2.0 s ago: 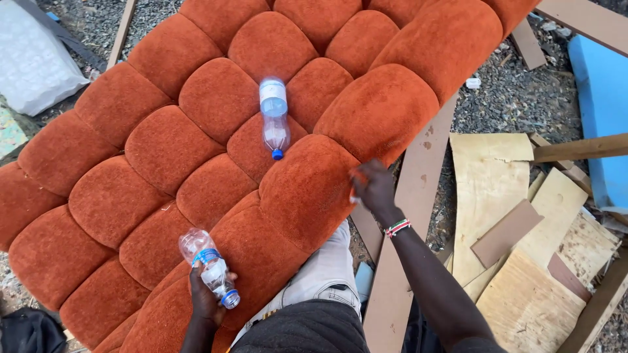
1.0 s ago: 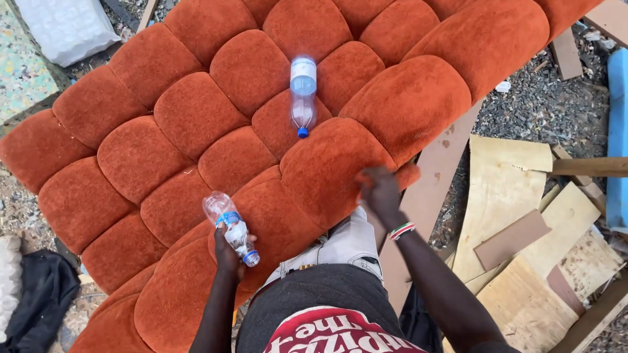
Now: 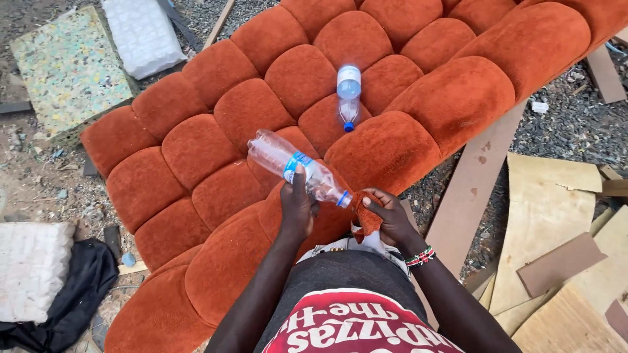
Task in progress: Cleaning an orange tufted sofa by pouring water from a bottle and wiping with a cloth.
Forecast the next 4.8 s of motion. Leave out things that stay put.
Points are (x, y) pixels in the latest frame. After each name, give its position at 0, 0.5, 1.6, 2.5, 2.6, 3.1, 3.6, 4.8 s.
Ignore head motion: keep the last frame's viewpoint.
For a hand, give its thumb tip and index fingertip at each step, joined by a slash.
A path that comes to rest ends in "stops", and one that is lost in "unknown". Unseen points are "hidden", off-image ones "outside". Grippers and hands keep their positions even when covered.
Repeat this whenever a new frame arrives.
uncapped clear plastic bottle with blue label: (297, 168) (299, 157) (291, 193) (282, 199) stops
orange cloth scrap with white backing: (367, 216) (365, 219) (403, 192) (407, 189) (412, 187) (413, 183) (415, 180) (413, 193)
left hand: (301, 168)/(310, 181) (309, 164)/(312, 173) (283, 183)/(303, 200) (277, 192)/(293, 203) stops
right hand: (364, 199)/(360, 191) (360, 202)/(356, 194) (403, 173)/(404, 164) (382, 185)/(385, 179) (382, 182)/(384, 177) (388, 169)/(389, 163) (387, 171)/(386, 161) (373, 199)/(374, 191)

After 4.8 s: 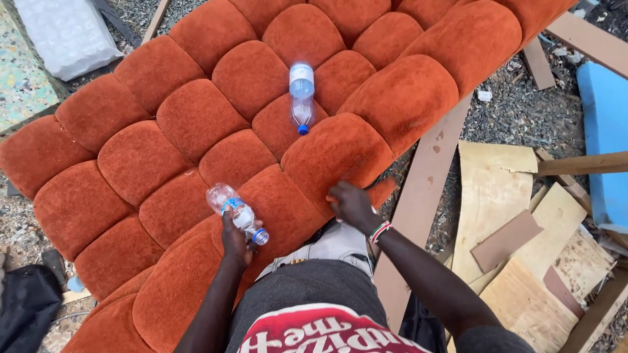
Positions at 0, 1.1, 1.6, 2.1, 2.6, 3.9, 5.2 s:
uncapped clear plastic bottle with blue label: (235, 212) (236, 214) (234, 215) (232, 213) (233, 214) (260, 144) (281, 176)
orange cloth scrap with white backing: (369, 196) (356, 216) (391, 180) (425, 137) (422, 143) (344, 213) (367, 206)
left hand: (229, 208)/(248, 216) (229, 208)/(250, 215) (225, 209)/(246, 215) (224, 210)/(245, 217) (224, 209)/(245, 213) (267, 153)/(277, 162) (267, 170)/(299, 184)
right hand: (331, 205)/(331, 197) (357, 192)/(355, 191) (397, 158)/(402, 154) (408, 128)/(407, 122) (420, 127)/(416, 126) (337, 186)/(325, 187) (368, 172)/(365, 168)

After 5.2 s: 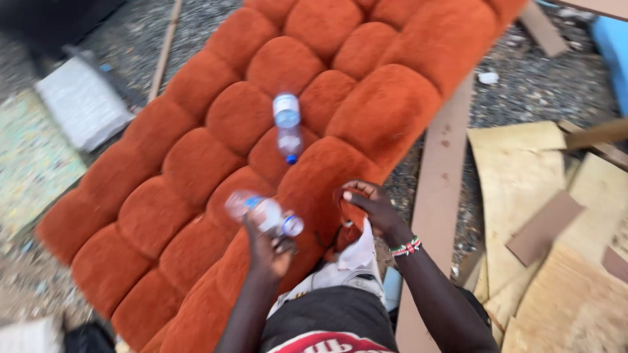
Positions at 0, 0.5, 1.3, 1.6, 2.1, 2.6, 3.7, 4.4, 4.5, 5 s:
uncapped clear plastic bottle with blue label: (263, 213) (246, 230) (250, 226) (250, 223) (250, 227) (250, 226) (250, 226) (249, 225) (250, 227) (239, 248)
orange cloth scrap with white backing: (353, 227) (409, 153) (396, 156) (390, 147) (396, 159) (389, 154) (405, 143) (377, 190) (360, 207) (366, 194)
left hand: (248, 210)/(283, 217) (237, 226)/(259, 228) (240, 222)/(261, 228) (239, 221)/(261, 227) (240, 220)/(262, 225) (241, 221)/(262, 226) (240, 221)/(261, 228) (242, 220)/(265, 227) (241, 221)/(264, 229) (229, 244)/(256, 252)
right hand: (347, 194)/(345, 189) (384, 145)/(384, 139) (381, 145)/(384, 143) (392, 130)/(396, 129) (384, 142)/(386, 145) (390, 134)/(389, 145) (408, 125)/(408, 127) (341, 197)/(340, 194) (328, 212)/(328, 206) (336, 191)/(338, 187)

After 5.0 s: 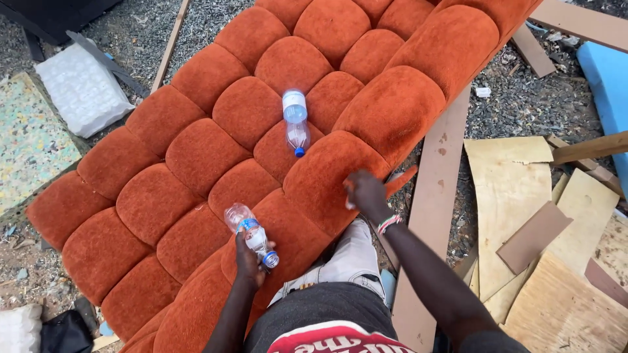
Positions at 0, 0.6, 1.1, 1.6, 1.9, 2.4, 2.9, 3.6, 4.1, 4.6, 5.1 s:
uncapped clear plastic bottle with blue label: (250, 233) (251, 235) (240, 214) (224, 200) (219, 201) (217, 200) (244, 232) (242, 235) (239, 238) (241, 234) (241, 241)
orange cloth scrap with white backing: (377, 188) (365, 181) (322, 251) (305, 263) (303, 265) (305, 261) (355, 222) (349, 233) (374, 190) (377, 202) (374, 213)
left hand: (241, 229)/(266, 239) (243, 230)/(265, 238) (234, 213)/(252, 216) (226, 205)/(239, 212) (225, 205)/(237, 214) (223, 204)/(234, 215) (237, 226)/(256, 233) (237, 235)/(254, 242) stops
right hand: (347, 184)/(349, 181) (355, 170)/(357, 170) (311, 223)/(307, 222) (285, 235)/(281, 240) (282, 237)/(278, 243) (285, 235)/(278, 238) (348, 191)/(350, 187) (341, 196)/(345, 198) (362, 172)/(365, 168) (361, 173)/(363, 175) (337, 207)/(337, 203)

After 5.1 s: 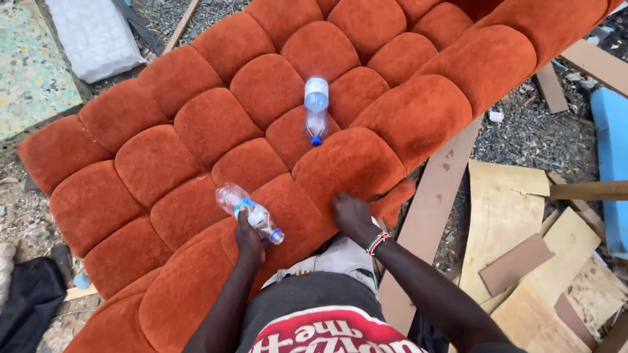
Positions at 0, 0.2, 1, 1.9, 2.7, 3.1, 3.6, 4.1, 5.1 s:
uncapped clear plastic bottle with blue label: (248, 212) (248, 212) (248, 208) (249, 209) (246, 209) (246, 211) (247, 202) (238, 167) (220, 163)
orange cloth scrap with white backing: (383, 208) (380, 208) (370, 206) (386, 203) (372, 216) (353, 220) (346, 239) (313, 242) (305, 247)
left hand: (244, 203)/(259, 212) (243, 204)/(257, 214) (240, 204)/(256, 213) (243, 202)/(259, 211) (242, 203)/(258, 213) (241, 204)/(257, 213) (241, 197)/(256, 202) (233, 171)/(254, 178) (225, 170)/(237, 182)
right hand: (347, 195)/(348, 192) (372, 174)/(374, 172) (354, 183)/(358, 185) (341, 186)/(342, 180) (360, 179)/(359, 174) (349, 191)/(347, 185) (313, 234)/(312, 229) (308, 210)/(298, 203) (298, 217)/(292, 211)

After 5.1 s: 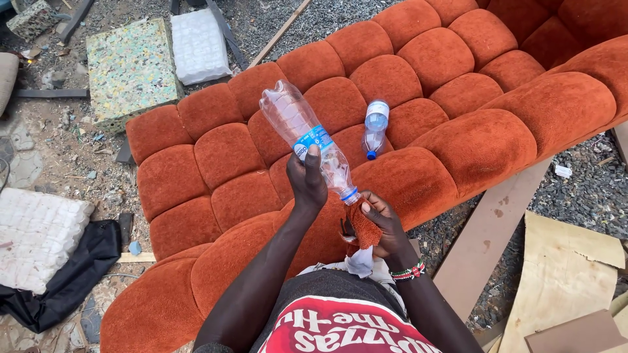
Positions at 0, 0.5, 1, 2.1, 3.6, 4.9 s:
uncapped clear plastic bottle with blue label: (309, 141) (305, 141) (324, 192) (303, 207) (317, 140) (326, 196)
orange cloth scrap with white backing: (362, 233) (362, 233) (392, 238) (423, 233) (372, 232) (462, 217)
left hand: (313, 147)/(316, 161) (313, 151)/(316, 164) (315, 181)/(336, 196) (299, 201)/(312, 212) (328, 148)/(326, 163) (327, 190)/(328, 210)
right hand: (361, 205)/(356, 199) (360, 206)/(353, 201) (397, 203)/(396, 199) (413, 197)/(417, 201) (373, 196)/(361, 195) (491, 175)/(494, 177)

